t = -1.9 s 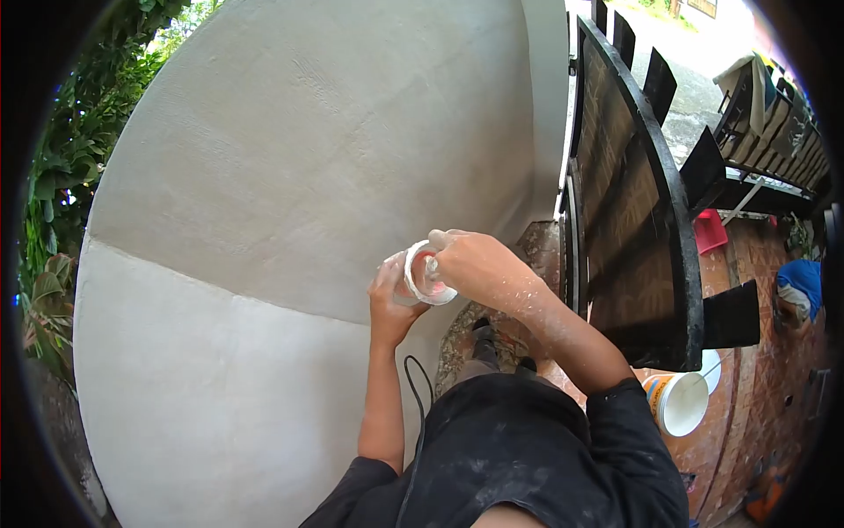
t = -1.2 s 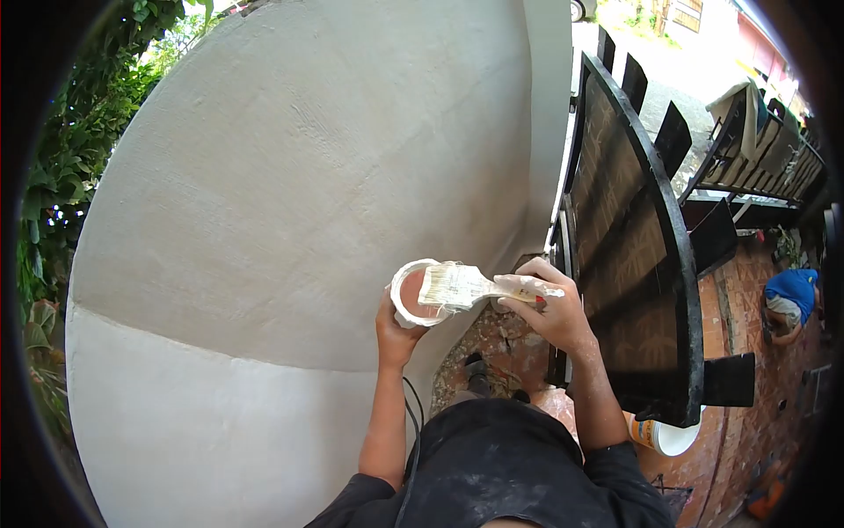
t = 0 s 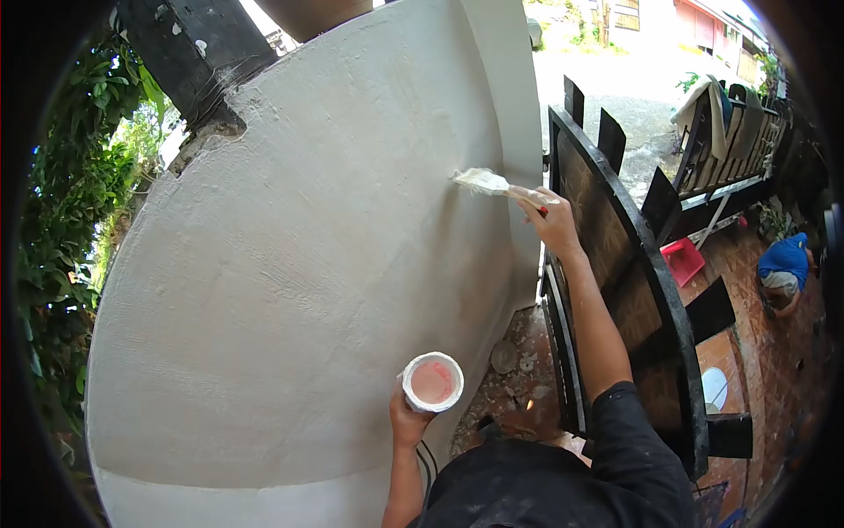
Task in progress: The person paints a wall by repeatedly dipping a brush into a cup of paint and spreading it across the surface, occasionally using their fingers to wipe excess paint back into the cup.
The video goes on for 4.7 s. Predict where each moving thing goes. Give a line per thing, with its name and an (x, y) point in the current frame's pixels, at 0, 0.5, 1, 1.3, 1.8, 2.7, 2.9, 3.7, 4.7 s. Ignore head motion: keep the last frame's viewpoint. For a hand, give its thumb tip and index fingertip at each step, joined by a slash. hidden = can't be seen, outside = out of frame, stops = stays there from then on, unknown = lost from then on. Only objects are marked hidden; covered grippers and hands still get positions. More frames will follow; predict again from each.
small paint cup with white-coated rim: (433, 383) (444, 383) (436, 386) (433, 392) (444, 391) (437, 393) (438, 392) (451, 406) (461, 402)
paintbrush with red-tipped wooden handle: (501, 186) (463, 88) (498, 205) (496, 203) (455, 102) (424, 144) (463, 199) (471, 215) (391, 61)
left hand: (444, 403)/(418, 374) (456, 402)/(429, 372) (450, 406)/(422, 378) (447, 410)/(418, 384) (459, 410)/(430, 380) (450, 410)/(422, 380) (451, 412)/(424, 382) (463, 423)/(435, 394) (475, 423)/(445, 387)
right hand: (520, 202)/(514, 186) (483, 104)/(476, 91) (517, 221)/(510, 206) (511, 214)/(504, 203) (477, 118)/(468, 103) (449, 172)/(439, 152) (487, 200)/(475, 187) (486, 218)/(476, 211) (418, 60)/(411, 53)

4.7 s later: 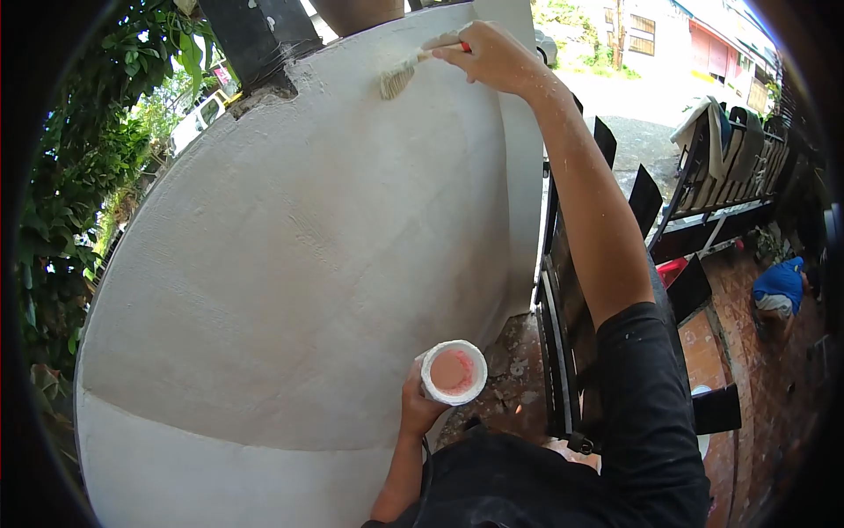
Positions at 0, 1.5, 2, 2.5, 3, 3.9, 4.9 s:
small paint cup with white-coated rim: (452, 372) (465, 325) (433, 320) (441, 333) (416, 344) (406, 348) (434, 333)
paintbrush with red-tipped wooden handle: (417, 59) (483, 322) (457, 321) (502, 120) (453, 44) hidden (504, 198)
left hand: (464, 394)/(438, 357) (465, 348)/(452, 306) (443, 344)/(420, 308) (445, 355)/(428, 317) (426, 363)/(405, 333) (424, 362)/(394, 340) (448, 350)/(422, 323)
right hand: (439, 61)/(434, 55) (505, 329)/(505, 325) (484, 338)/(474, 325) (521, 140)/(523, 128) (484, 51)/(481, 43) (489, 107)/(485, 99) (504, 195)/(505, 193)

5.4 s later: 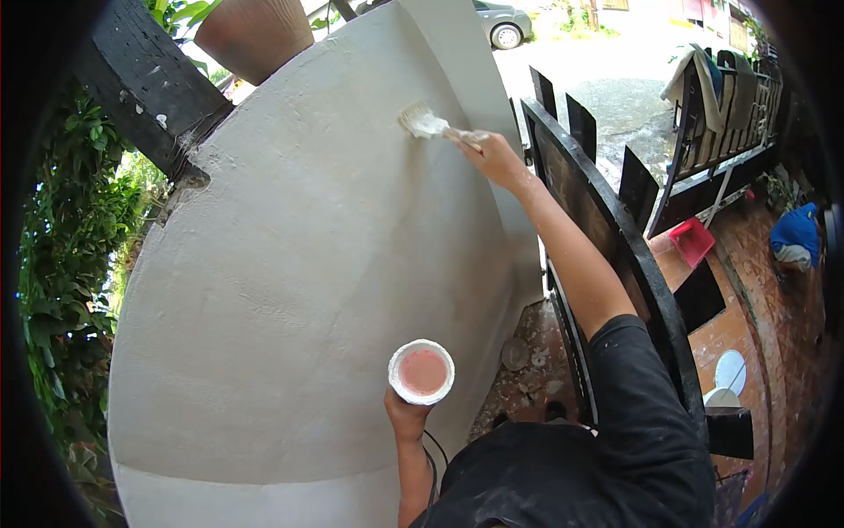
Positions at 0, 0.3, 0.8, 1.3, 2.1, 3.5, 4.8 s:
small paint cup with white-coated rim: (421, 372) (427, 372) (431, 365) (424, 367) (430, 367) (538, 429) outside
paintbrush with red-tipped wooden handle: (440, 129) (479, 178) (378, 81) (363, 88) (377, 88) (560, 469) outside
left hand: (441, 383)/(411, 361) (446, 384)/(417, 362) (452, 378)/(421, 354) (444, 379)/(413, 356) (448, 378)/(419, 353) (520, 447)/(538, 406) outside/(639, 520)
right hand: (459, 143)/(450, 131) (480, 179)/(481, 177) (401, 93)/(392, 82) (387, 99)/(380, 89) (403, 107)/(390, 93) (565, 486)/(576, 474) outside

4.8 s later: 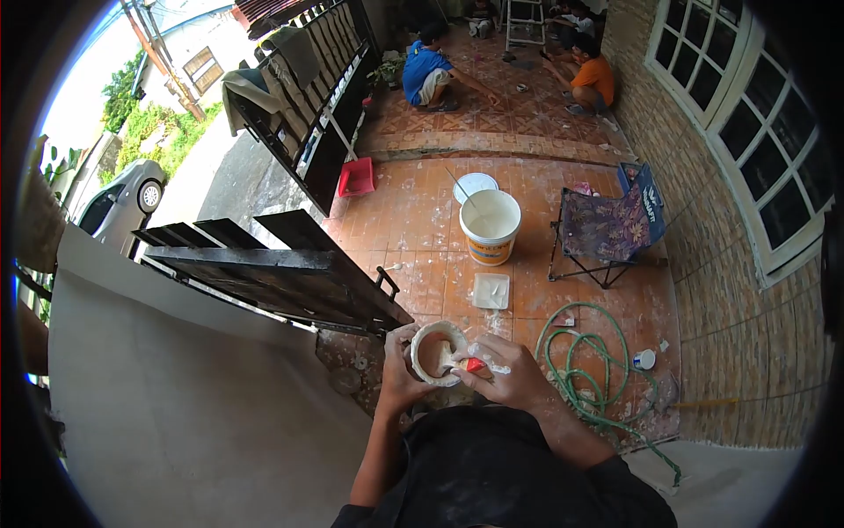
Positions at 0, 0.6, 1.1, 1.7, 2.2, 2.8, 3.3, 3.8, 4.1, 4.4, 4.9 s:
small paint cup with white-coated rim: (437, 354) (438, 355) (436, 357) (345, 359) (306, 355) (237, 370) (237, 412) (240, 419) stops
paintbrush with red-tipped wooden handle: (455, 362) (459, 359) (463, 360) (343, 365) (298, 357) (222, 332) (167, 336) (139, 315) (203, 345) (154, 331) (201, 350)
left hand: (454, 379)/(418, 328) (455, 374)/(416, 337) (460, 375)/(409, 335) (366, 376)/(324, 342) (324, 368)/(284, 346) (251, 370)/(225, 371) (252, 415)/(227, 413) (255, 423)/(229, 421) stops
right hand: (458, 376)/(462, 353) (470, 371)/(464, 351) (476, 369)/(470, 352) (351, 377)/(348, 357) (303, 363)/(303, 351) (234, 305)/(233, 309) (179, 317)/(179, 324) (154, 299)/(152, 306) (204, 329)/(208, 334) (161, 319)/(164, 325) (207, 335)/(209, 343)

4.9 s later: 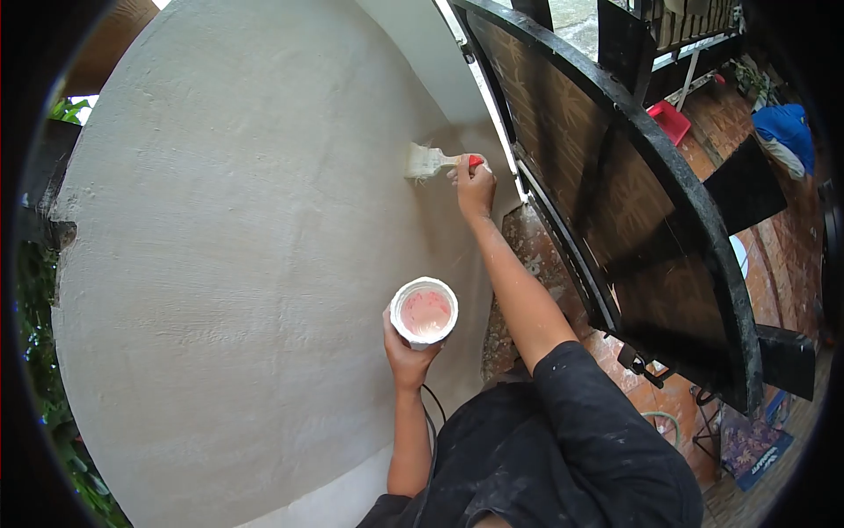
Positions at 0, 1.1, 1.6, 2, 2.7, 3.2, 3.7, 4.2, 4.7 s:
small paint cup with white-coated rim: (423, 313) (458, 278) (425, 303) (413, 326) (429, 319) (436, 311) (430, 301) (423, 295) (454, 287)
paintbrush with red-tipped wooden handle: (440, 161) (513, 249) (459, 156) (443, 170) (425, 123) (389, 82) (435, 127) (444, 159) (504, 273)
left hand: (450, 333)/(408, 299) (484, 301)/(437, 259) (448, 322)/(403, 293) (441, 343)/(393, 319) (452, 338)/(409, 310) (459, 328)/(414, 302) (455, 317)/(417, 290) (442, 310)/(402, 285) (469, 304)/(429, 272)
right hand: (467, 153)/(458, 161) (573, 232)/(549, 234) (474, 145)/(468, 151) (480, 166)/(465, 166) (462, 121)/(446, 125) (424, 76)/(407, 85) (449, 109)/(446, 120) (468, 140)/(459, 152) (517, 248)/(516, 252)

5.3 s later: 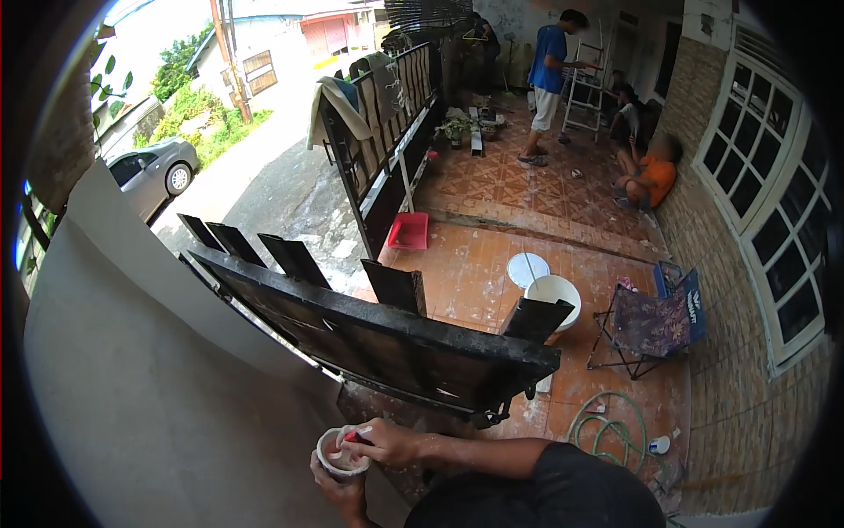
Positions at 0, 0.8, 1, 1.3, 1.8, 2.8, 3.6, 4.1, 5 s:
small paint cup with white-coated rim: (342, 454) (327, 449) (325, 453) (303, 477) (302, 492) (294, 485) (305, 460) (345, 453) (337, 447)
paintbrush with red-tipped wooden handle: (343, 450) (333, 442) (325, 449) (309, 440) (224, 353) (171, 322) (322, 406) (357, 441) (342, 435)
left hand: (362, 461)/(316, 449) (348, 456)/(302, 446) (343, 463)/(295, 453) (326, 478)/(281, 474) (326, 495)/(280, 495) (317, 488)/(274, 487) (319, 470)/(280, 465) (366, 461)/(326, 441) (359, 456)/(309, 442)
right hand: (348, 453)/(344, 448) (340, 442)/(335, 434) (331, 449)/(326, 443) (328, 406)/(320, 416) (239, 337)/(235, 342) (193, 308)/(186, 318) (353, 382)/(339, 391) (366, 442)/(360, 435) (343, 422)/(338, 425)

